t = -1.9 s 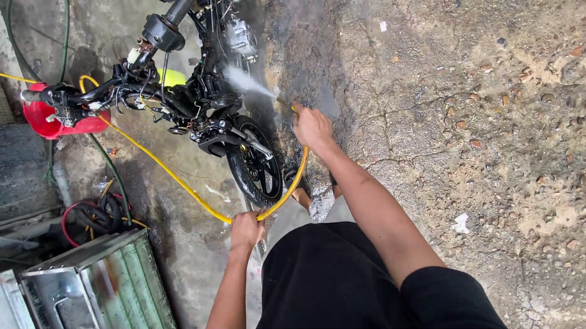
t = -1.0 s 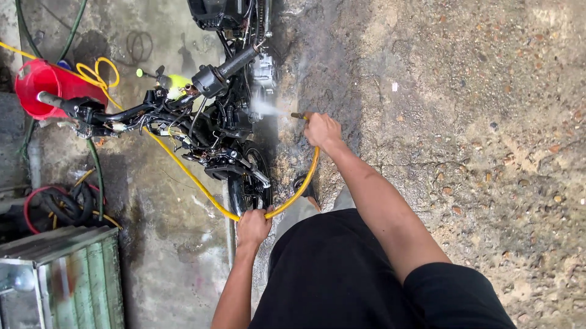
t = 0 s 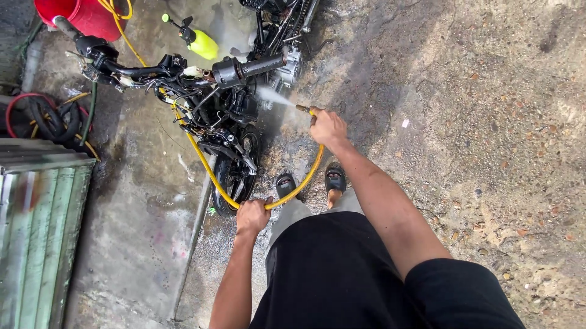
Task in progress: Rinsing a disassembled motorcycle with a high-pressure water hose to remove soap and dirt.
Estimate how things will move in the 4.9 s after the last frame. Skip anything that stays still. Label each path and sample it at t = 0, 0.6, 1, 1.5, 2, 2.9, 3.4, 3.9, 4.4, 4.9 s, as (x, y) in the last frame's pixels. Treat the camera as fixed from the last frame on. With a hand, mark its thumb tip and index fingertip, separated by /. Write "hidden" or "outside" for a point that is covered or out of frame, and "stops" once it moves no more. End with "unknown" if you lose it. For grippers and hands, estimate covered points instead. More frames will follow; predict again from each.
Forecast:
yellow hose with spray nozzle: (302, 186) (303, 191) (304, 202) (298, 193) (308, 197) (277, 229) (219, 247) (212, 248) (213, 248) (220, 247)
left hand: (269, 204)/(264, 215) (269, 213)/(264, 219) (265, 221)/(260, 227) (266, 213)/(261, 221) (268, 218)/(263, 223) (236, 239)/(227, 245) (188, 258)/(177, 269) (186, 261)/(175, 272) (181, 265)/(176, 269) (188, 264)/(183, 269)
right hand: (313, 122)/(308, 113) (317, 131)/(312, 122) (322, 149)/(318, 141) (321, 132)/(318, 122) (328, 147)/(323, 139) (306, 188)/(305, 179) (255, 202)/(263, 193) (247, 200)/(256, 190) (249, 203)/(253, 193) (258, 203)/(262, 193)

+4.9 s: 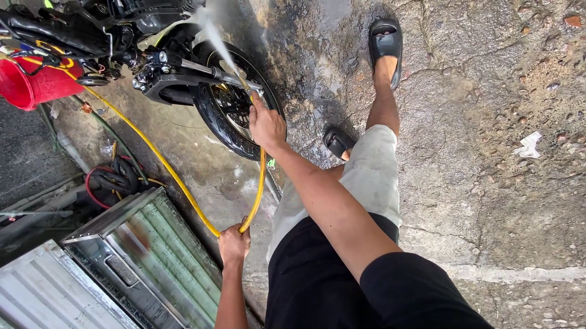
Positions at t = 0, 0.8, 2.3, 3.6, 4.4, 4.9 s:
yellow hose with spray nozzle: (260, 191) (278, 146) (228, 41) (267, 101) (312, 127) (298, 154)
left hand: (247, 227)/(247, 234) (264, 184)/(258, 199) (221, 118)/(235, 146) (258, 165)/(258, 178) (306, 192)/(296, 201) (300, 204)/(295, 210)
right hand: (254, 110)/(253, 95) (277, 37)/(277, 21) outside outside outside (175, 56)/(158, 41)

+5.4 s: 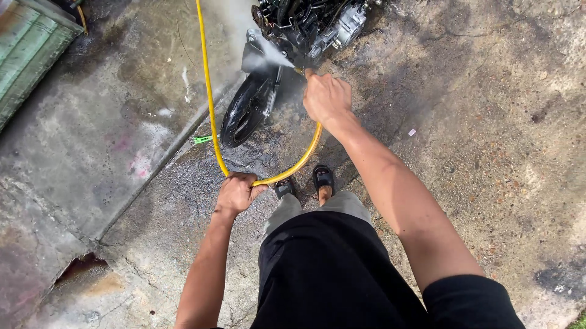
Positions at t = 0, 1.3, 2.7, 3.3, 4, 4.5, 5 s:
yellow hose with spray nozzle: (295, 168) (295, 167) (319, 134) (323, 138) (321, 160) (285, 174) (254, 190)
left hand: (266, 188)/(252, 189) (263, 188)/(250, 189) (291, 166)/(280, 169) (290, 171)/(277, 173) (284, 180)/(268, 179) (282, 184)/(264, 190) (298, 191)/(295, 188)
right hand: (313, 92)/(311, 78) (318, 94)/(319, 79) outside outside (335, 33)/(328, 7) (303, 134)/(303, 126) (302, 169)/(304, 170)

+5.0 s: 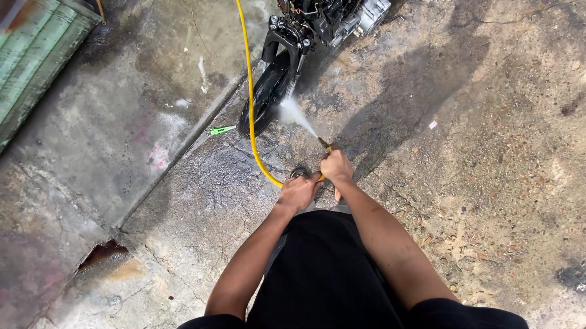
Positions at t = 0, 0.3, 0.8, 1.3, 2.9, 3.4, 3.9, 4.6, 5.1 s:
yellow hose with spray nozzle: (277, 183) (275, 199) (279, 191) (290, 184) (318, 53) outside outside (528, 20) outside
left hand: (323, 185)/(319, 181) (321, 189)/(317, 184) (324, 182)/(317, 175) (335, 177)/(329, 170) outside outside outside outside outside
right hand: (325, 162)/(327, 163) (316, 164)/(316, 159) (318, 155)/(313, 144) (330, 149)/(326, 140) (424, 97)/(421, 91) (456, 65)/(448, 65) (537, 38)/(526, 34) outside outside

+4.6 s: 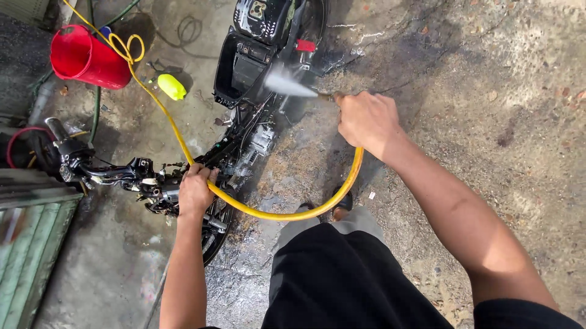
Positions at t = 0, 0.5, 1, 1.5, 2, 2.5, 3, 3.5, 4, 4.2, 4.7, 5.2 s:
yellow hose with spray nozzle: (293, 217) (303, 205) (350, 160) (358, 128) (364, 158) (371, 132) (398, 87) (434, 37) (446, 24) (442, 25) (417, 84) (399, 99)
left hand: (218, 169)/(211, 180) (218, 158)/(211, 168) (247, 131)/(238, 145) (261, 137)/(254, 153) (262, 166)/(256, 177) (270, 163)/(264, 174) (300, 137)/(295, 152) (333, 112)/(328, 128) (338, 119)/(338, 126) (335, 126)/(338, 130) (326, 149)/(323, 156) (320, 167)/(318, 172)
right hand: (345, 119)/(349, 118) (377, 84)/(366, 73) (424, 4)/outside outside outside outside outside outside outside outside outside outside

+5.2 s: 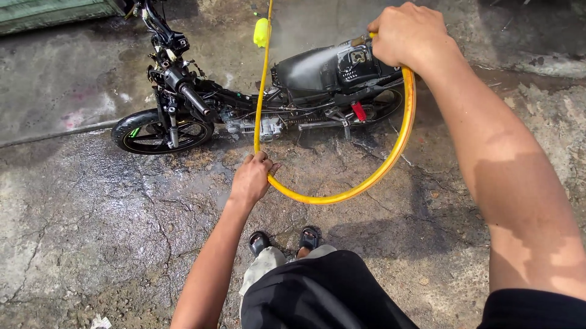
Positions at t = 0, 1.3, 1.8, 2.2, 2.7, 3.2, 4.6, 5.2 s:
yellow hose with spray nozzle: (355, 191) (272, 239) (228, 267) (218, 264) (228, 268) (265, 240) (284, 233) (298, 194)
left hand: (271, 174)/(267, 175) (207, 151)/(205, 151) (171, 179)/(173, 178) (168, 183)/(169, 184) (191, 187)/(192, 188) (218, 171)/(219, 175) (244, 181)/(239, 184) (296, 193)/(287, 195)
right hand: (393, 44)/(375, 33) (365, 222)/(367, 213) (318, 237)/(322, 225) (309, 229)/(312, 218) (323, 213)/(326, 205) (334, 169)/(335, 162) (317, 153)/(317, 148) (313, 164)/(314, 159)

